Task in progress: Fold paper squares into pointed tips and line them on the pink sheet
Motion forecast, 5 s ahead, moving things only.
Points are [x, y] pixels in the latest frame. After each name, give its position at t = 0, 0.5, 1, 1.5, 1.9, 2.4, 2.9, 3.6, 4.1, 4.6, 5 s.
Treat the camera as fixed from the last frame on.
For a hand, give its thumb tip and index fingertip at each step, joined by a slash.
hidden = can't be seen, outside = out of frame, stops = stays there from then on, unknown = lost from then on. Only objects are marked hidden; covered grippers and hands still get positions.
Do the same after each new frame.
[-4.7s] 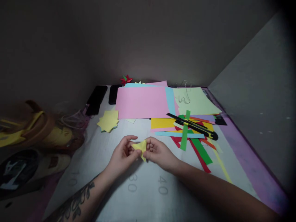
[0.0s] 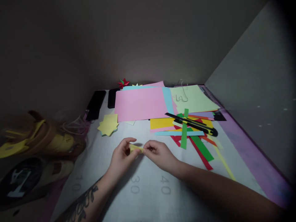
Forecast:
folded yellow paper tip: [136, 149] [136, 148] [137, 150] [139, 152] [142, 151] [141, 148] [143, 146] [143, 148] [143, 146] [143, 146] [144, 154]
left hand: [139, 149]/[135, 141] [137, 147]/[132, 141] [140, 150]/[133, 143] [137, 147]/[134, 142] [139, 148]/[134, 146] [136, 147]/[139, 146] [138, 153]/[140, 146] [138, 153]/[139, 154] [138, 153]/[138, 154] [142, 151]/[137, 144] [144, 154]/[141, 145]
right hand: [144, 150]/[144, 153] [146, 148]/[149, 151] [145, 149]/[146, 152] [147, 147]/[148, 150] [147, 144]/[150, 147] [149, 146]/[141, 150] [149, 147]/[145, 147] [148, 148]/[143, 149] [147, 148]/[146, 150] [147, 144]/[150, 144] [145, 148]/[146, 144]

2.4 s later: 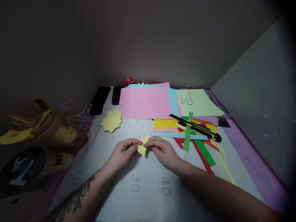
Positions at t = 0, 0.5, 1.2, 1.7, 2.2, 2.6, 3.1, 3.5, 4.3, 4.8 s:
folded yellow paper tip: [143, 147] [146, 145] [147, 147] [146, 145] [146, 145] [147, 153] [135, 138] [144, 145] stops
left hand: [139, 146]/[142, 145] [141, 152]/[144, 144] [141, 152]/[142, 152] [141, 151]/[141, 153] [145, 150]/[140, 143] [147, 153]/[144, 144] [135, 139]/[128, 133] [141, 143]/[139, 145] [141, 146]/[140, 145] [142, 147]/[143, 144]
right hand: [152, 146]/[144, 149] [152, 146]/[148, 147] [152, 148]/[147, 148] [151, 147]/[150, 149] [150, 143]/[153, 144] [148, 147]/[149, 144] [150, 145]/[151, 143] [149, 145]/[150, 142] [147, 152]/[145, 143] [152, 145]/[146, 144]

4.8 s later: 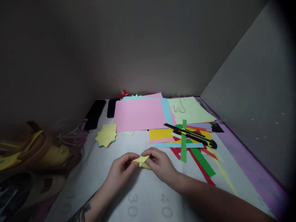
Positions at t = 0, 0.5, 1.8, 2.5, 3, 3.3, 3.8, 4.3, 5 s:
folded yellow paper tip: [142, 161] [140, 156] [144, 165] [145, 170] [145, 167] [145, 168] [143, 167] stops
left hand: [138, 162]/[139, 158] [132, 155]/[130, 155] [141, 164]/[141, 162] [144, 168]/[144, 171] [142, 164]/[143, 169] [141, 163]/[141, 168] [141, 165]/[143, 168] [138, 161]/[138, 164] [140, 163]/[140, 166]
right hand: [148, 159]/[142, 157] [145, 151]/[143, 151] [145, 160]/[142, 162] [146, 166]/[146, 170] [147, 162]/[143, 163] [147, 163]/[146, 164] [145, 165]/[145, 167] [145, 164]/[144, 165] [145, 162]/[145, 163]

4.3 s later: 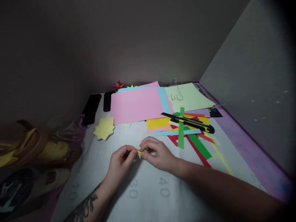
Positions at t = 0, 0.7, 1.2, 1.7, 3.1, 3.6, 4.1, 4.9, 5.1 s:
folded yellow paper tip: [139, 154] [140, 156] [140, 157] [133, 150] [143, 147] [138, 124] [141, 122] stops
yellow paper square: [106, 125] [106, 125] [106, 125] [106, 125] [106, 125] [106, 125] [106, 125] [110, 129] [130, 129]
left hand: [135, 151]/[136, 154] [138, 153]/[138, 155] [141, 154]/[139, 155] [129, 146]/[129, 151] unknown
right hand: [142, 153]/[142, 154] [142, 152]/[143, 152] [142, 151]/[143, 150] [145, 143]/[148, 143] [146, 145]/[146, 143] [143, 122]/[138, 122] [146, 124]/[140, 122] [147, 152]/[142, 154] [149, 146]/[142, 138]

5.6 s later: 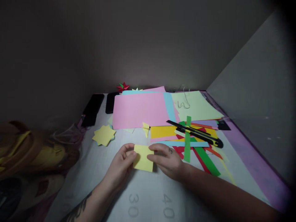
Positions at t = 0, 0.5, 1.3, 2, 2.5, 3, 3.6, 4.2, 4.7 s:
yellow paper square: [143, 158] [142, 152] [147, 157] [148, 157] [149, 157] [149, 152] [141, 156] [148, 153] [145, 153]
left hand: [138, 151]/[136, 148] [140, 155]/[138, 151] [142, 159]/[137, 168] [143, 160]/[136, 168] [142, 159]/[135, 160] [142, 157]/[134, 157] [142, 160]/[136, 154] [143, 160]/[137, 146] [142, 159]/[134, 151]
right hand: [155, 158]/[146, 158] [152, 153]/[154, 155] [151, 153]/[156, 155] [152, 152]/[157, 150] [152, 152]/[157, 149] [150, 154]/[154, 142] [156, 146]/[161, 140] [152, 151]/[156, 155] [153, 148]/[157, 154]

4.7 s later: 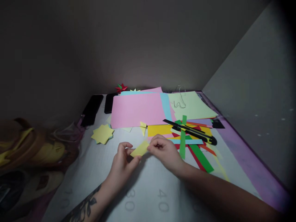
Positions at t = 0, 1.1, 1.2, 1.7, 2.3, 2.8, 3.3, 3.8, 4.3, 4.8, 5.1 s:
yellow paper square: [141, 149] [141, 154] [141, 154] [140, 159] [134, 153] [135, 151] stops
left hand: [138, 156]/[131, 149] [135, 157]/[131, 148] [134, 157]/[131, 149] [139, 161]/[136, 149] [126, 153]/[126, 147] [128, 164]/[134, 161] [128, 165]/[137, 161] [127, 166]/[136, 160] [130, 168]/[139, 158] stops
right hand: [149, 146]/[153, 150] [148, 159]/[147, 156] [148, 159]/[148, 156] [151, 157]/[144, 160] [140, 157]/[141, 161] [143, 153]/[140, 156] [141, 151]/[141, 154] [141, 149]/[141, 152] [141, 148]/[141, 152] [140, 150]/[140, 150] [145, 148]/[145, 146]

